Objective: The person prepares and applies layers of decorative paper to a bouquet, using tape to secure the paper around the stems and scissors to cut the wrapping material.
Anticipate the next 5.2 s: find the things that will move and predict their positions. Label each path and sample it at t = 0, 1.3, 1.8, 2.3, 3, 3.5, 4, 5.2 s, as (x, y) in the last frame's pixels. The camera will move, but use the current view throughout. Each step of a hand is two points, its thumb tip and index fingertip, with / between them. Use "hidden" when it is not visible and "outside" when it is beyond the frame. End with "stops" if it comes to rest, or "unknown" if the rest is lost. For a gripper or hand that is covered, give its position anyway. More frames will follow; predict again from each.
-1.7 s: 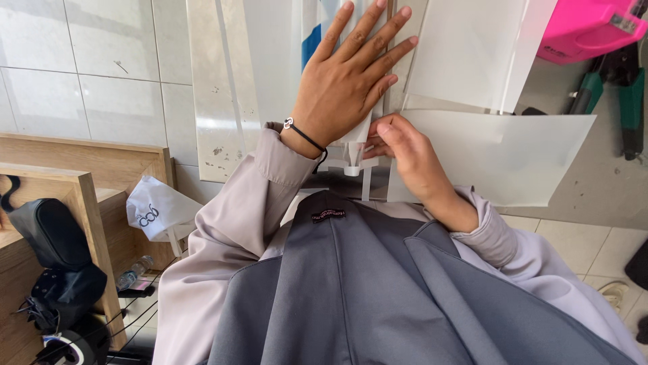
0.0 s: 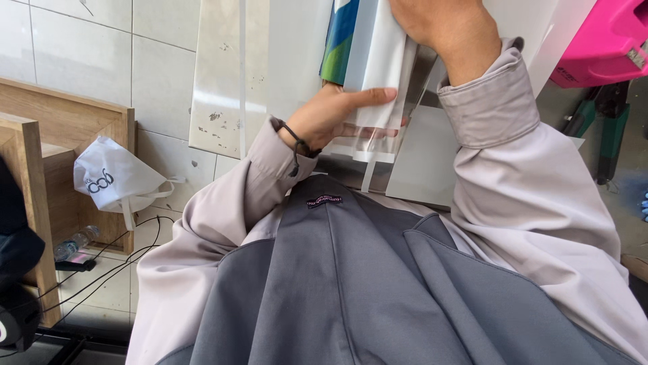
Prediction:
bouquet wrapped in white and pink paper: (370, 61) (367, 62) (373, 51) (380, 41) (385, 31) (386, 34) hidden hidden
white wrapping sheet with clear border: (537, 35) (537, 35) (537, 35) (537, 35) outside (541, 13) outside outside
left hand: (403, 98)/(390, 106) outside unknown

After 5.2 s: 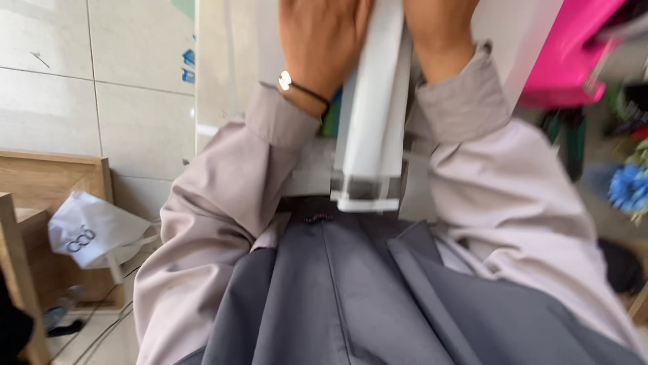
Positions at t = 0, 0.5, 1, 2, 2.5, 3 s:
white wrapping sheet with clear border: (417, 188) (417, 188) (474, 170) (521, 107) (587, 120) (569, 104)

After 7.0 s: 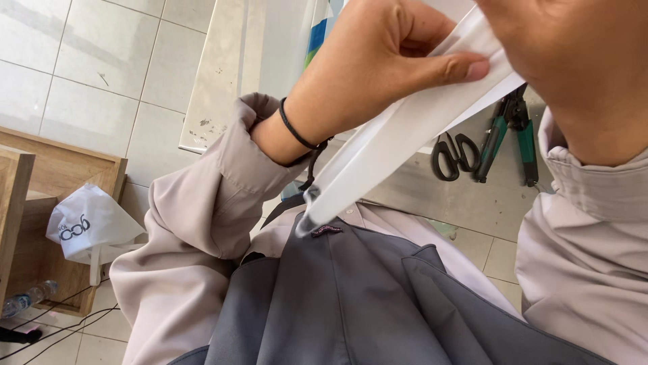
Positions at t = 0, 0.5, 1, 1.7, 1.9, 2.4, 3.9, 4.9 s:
white wrapping sheet with clear border: (415, 127) (412, 125) (396, 84) (373, 21) (383, 16) (392, 21) (290, 10) (281, 29)
left hand: (489, 68)/(408, 81) (485, 68)/(397, 72) (497, 140)/(528, 178) (513, 113)/(510, 120) (501, 102)/(491, 107) (501, 107)/(488, 118) (429, 89)/(418, 96) (420, 93)/(410, 98)

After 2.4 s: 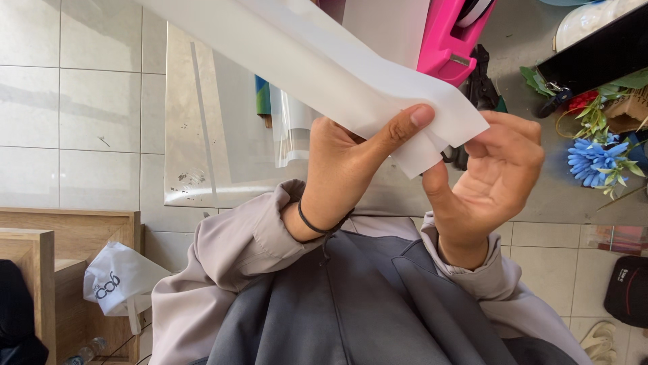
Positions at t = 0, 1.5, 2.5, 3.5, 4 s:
white wrapping sheet with clear border: (299, 56) (206, 67) (206, 83) (218, 96) (181, 100)
left hand: (422, 114)/(417, 125) (364, 103)/(358, 110) (360, 107)/(354, 111) (351, 112)/(350, 112) (336, 105)/(332, 108)
right hand: (428, 159)/(476, 135) (476, 69)/(490, 65) (425, 85)/(424, 87) (377, 122)/(374, 136) (475, 43)/(471, 56)

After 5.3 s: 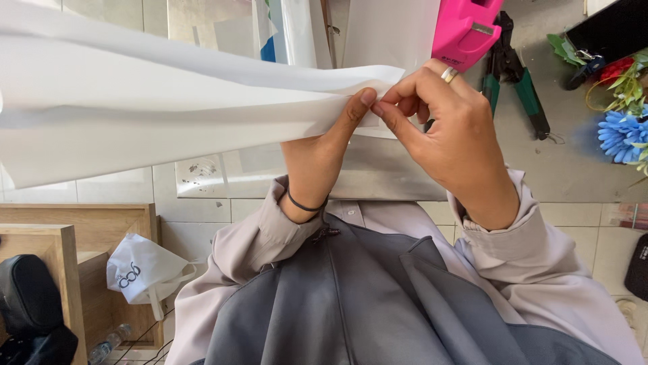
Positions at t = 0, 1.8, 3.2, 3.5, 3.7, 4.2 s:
bouquet wrapped in white and pink paper: (294, 32) (294, 32) (307, 54) (316, 48) (326, 52) (324, 62)
white wrapping sheet with clear border: (182, 101) (244, 85) (277, 67) (284, 71) (290, 73) (288, 76)
left hand: (369, 96)/(364, 97) outside outside (237, 27)/(222, 37) (242, 38)/(229, 47) (259, 32)/(246, 36)

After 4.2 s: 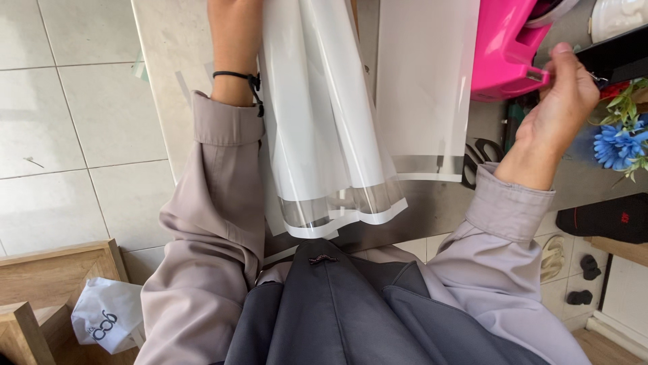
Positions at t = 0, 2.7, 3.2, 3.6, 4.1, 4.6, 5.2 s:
bouquet wrapped in white and pink paper: (349, 101) (355, 112) (353, 93) (352, 97) (354, 93) (345, 84) (325, 62)
white wrapping sheet with clear border: (299, 112) (306, 113) (311, 113) (308, 108) (316, 111) stops
left hand: (258, 62)/(242, 69) outside/(263, 6) outside outside outside outside outside

